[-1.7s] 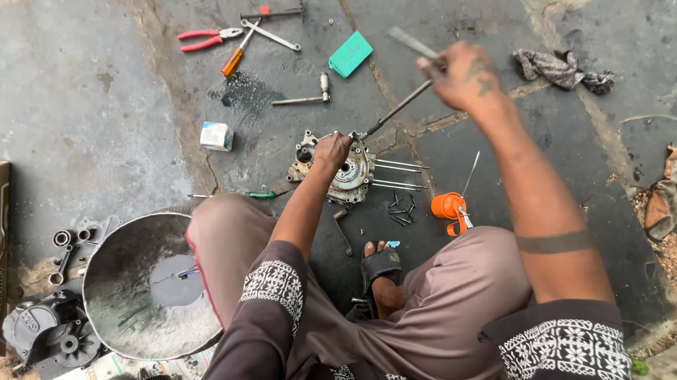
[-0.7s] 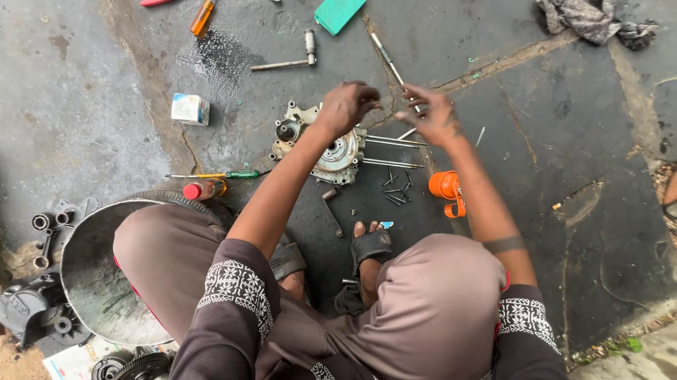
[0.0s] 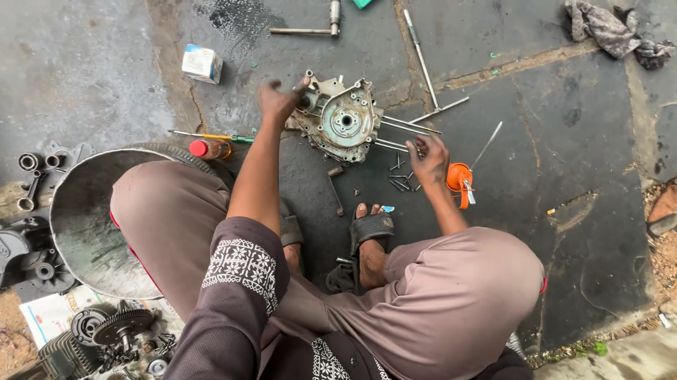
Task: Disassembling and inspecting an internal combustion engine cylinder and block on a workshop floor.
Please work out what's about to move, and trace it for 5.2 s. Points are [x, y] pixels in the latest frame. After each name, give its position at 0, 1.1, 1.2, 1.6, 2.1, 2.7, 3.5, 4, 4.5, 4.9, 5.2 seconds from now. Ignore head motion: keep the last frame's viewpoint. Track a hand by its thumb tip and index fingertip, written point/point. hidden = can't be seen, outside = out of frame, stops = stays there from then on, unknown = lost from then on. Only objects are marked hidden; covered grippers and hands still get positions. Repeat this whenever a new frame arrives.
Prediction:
left hand: [303, 86]/[276, 80] [338, 71]/[306, 88] [333, 70]/[302, 84] [324, 69]/[304, 84] [339, 85]/[307, 83] [329, 87]/[302, 84] [335, 90]/[303, 83] [335, 92]/[310, 97] [334, 91]/[310, 99] [330, 82]/[303, 93] [339, 116]/[324, 138]
right hand: [407, 143]/[416, 137] [379, 146]/[401, 119] [393, 161]/[400, 116] [401, 140]/[400, 116] [392, 153]/[396, 119] [394, 139]/[400, 119] [397, 139]/[404, 119] [391, 155]/[399, 119] [396, 149]/[401, 127] [396, 150]/[400, 124] [385, 105]/[401, 83]

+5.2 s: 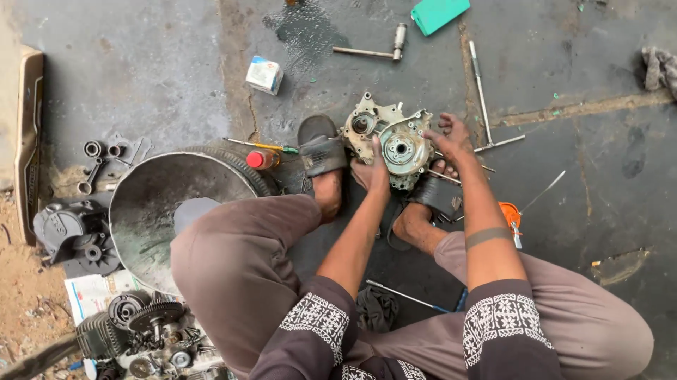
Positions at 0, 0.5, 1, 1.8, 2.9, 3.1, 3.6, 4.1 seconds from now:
sliding-bar socket wrench: [383, 52] [383, 52] [383, 52] [383, 52] [383, 52] [381, 42] [399, 31] [399, 191]
left hand: [378, 139]/[355, 157] [399, 161]/[369, 166] [388, 160]/[361, 163] [386, 158]/[363, 167] [388, 162]/[360, 162] [390, 164]/[360, 163] [389, 155]/[357, 154] [388, 160]/[357, 154]
right hand: [425, 134]/[442, 114] [411, 128]/[415, 117] [403, 94]/[421, 106] [406, 100]/[414, 113] [398, 84]/[401, 82] [392, 70]/[384, 50] [398, 36]/[396, 40] [432, 182]/[404, 121]

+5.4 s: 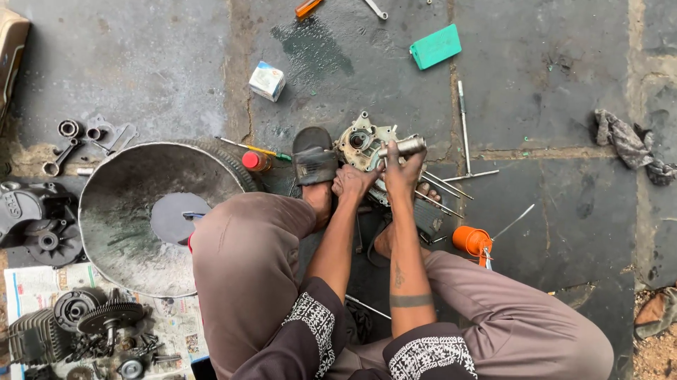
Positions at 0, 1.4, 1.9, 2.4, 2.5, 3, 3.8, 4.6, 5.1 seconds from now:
sliding-bar socket wrench: [400, 149] [362, 122] [358, 116] [362, 121] [376, 119] [366, 129] [371, 136] [332, 258] [332, 258]
left hand: [381, 167]/[353, 173] [364, 162]/[349, 166] [366, 163]/[350, 165] [373, 165]/[348, 164] [374, 163]/[347, 161] [373, 163]/[351, 167] [368, 164]/[346, 167] [373, 116]/[346, 120] [367, 115]/[342, 118]
right hand: [391, 143]/[405, 145] [356, 130]/[372, 114] [353, 126]/[366, 105] [357, 130]/[371, 109] [366, 129]/[387, 107] [361, 133]/[364, 120] [366, 124]/[380, 99] [341, 218]/[342, 222] [474, 187]/[475, 169]

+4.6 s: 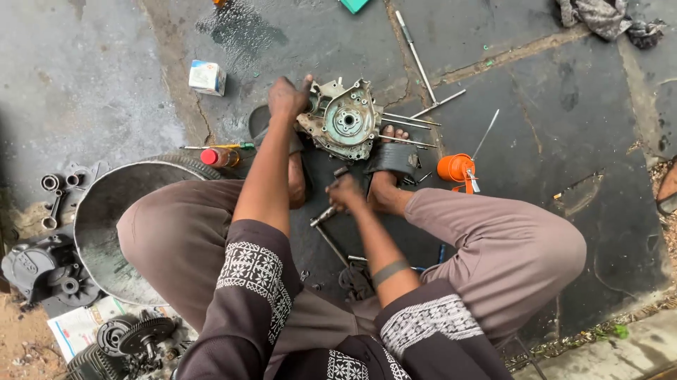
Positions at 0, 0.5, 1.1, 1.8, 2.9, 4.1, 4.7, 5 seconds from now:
left hand: [312, 78]/[292, 91] [309, 79]/[290, 91] [335, 86]/[301, 83] [325, 91]/[310, 95] [327, 82]/[313, 102] [316, 67]/[291, 90] [324, 83]/[290, 95] [324, 82]/[296, 95]
right hand: [326, 188]/[331, 192] [440, 111]/[437, 93] [422, 152]/[411, 122] [423, 154]/[414, 125] [387, 119]/[386, 97] [382, 115]/[399, 111] [390, 112]/[404, 123] [394, 110]/[408, 111]

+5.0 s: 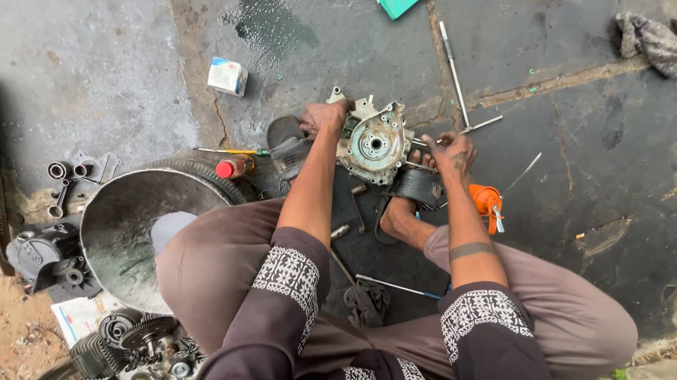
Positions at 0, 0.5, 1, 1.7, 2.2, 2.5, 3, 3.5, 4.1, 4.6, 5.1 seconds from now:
engine crankcase with long studs: [370, 141] [357, 129] [360, 118] [357, 131] [356, 134] [363, 126] [363, 121] [360, 117] [355, 127] [354, 132] [358, 134]
sliding-bar socket wrench: [337, 248] hidden hidden [371, 159] [325, 117] [317, 111] [311, 115] [310, 107] [313, 112] [321, 111] [308, 123]
left hand: [353, 104]/[320, 112] [364, 138]/[326, 148] [362, 137]/[344, 143] [359, 154]/[331, 160] [356, 153]/[343, 165] [349, 146]/[346, 154] [349, 148]/[345, 151] [349, 151]/[340, 152] [352, 154]/[330, 156] [350, 154]/[331, 156] [351, 161]/[333, 161]
right hand: [425, 139]/[439, 141] [346, 226]/[356, 224] [336, 214]/[344, 206] [365, 154]/[403, 130] [324, 122]/[337, 89] [317, 116]/[322, 88] [313, 116]/[317, 98] [318, 116]/[319, 92] [315, 119]/[317, 101] [318, 122]/[318, 104] [313, 127]/[314, 109]

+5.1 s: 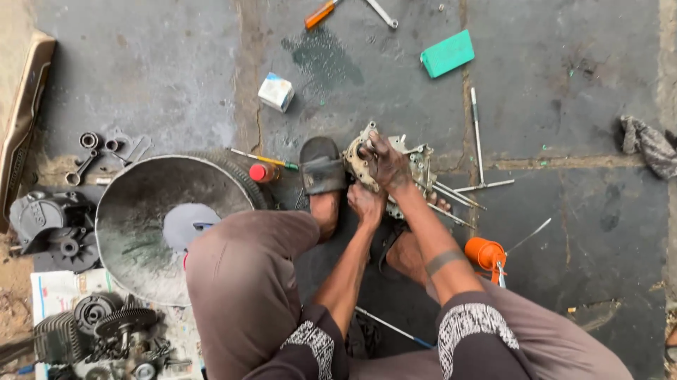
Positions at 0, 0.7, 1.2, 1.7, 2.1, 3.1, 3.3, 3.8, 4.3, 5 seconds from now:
sliding-bar socket wrench: [369, 146] [473, 147] [456, 187] [449, 200] [475, 199] [463, 205] [402, 233] [370, 247] [364, 241] [368, 234]
left hand: [379, 192]/[361, 189] [373, 154]/[340, 155] [386, 143]/[353, 144] [379, 140]/[350, 131] [381, 139]/[351, 133] [385, 141]/[349, 134] [383, 142]/[348, 135] [384, 143]/[347, 134] [385, 142]/[352, 135] [384, 141]/[344, 128]
right hand: [366, 152]/[378, 135] [451, 164]/[485, 129] [453, 202]/[456, 188] [451, 212]/[449, 188] [459, 227]/[455, 203] [451, 168]/[460, 155] [433, 196]/[408, 191] [391, 236]/[388, 233] [388, 236]/[387, 232] [396, 219]/[388, 221]

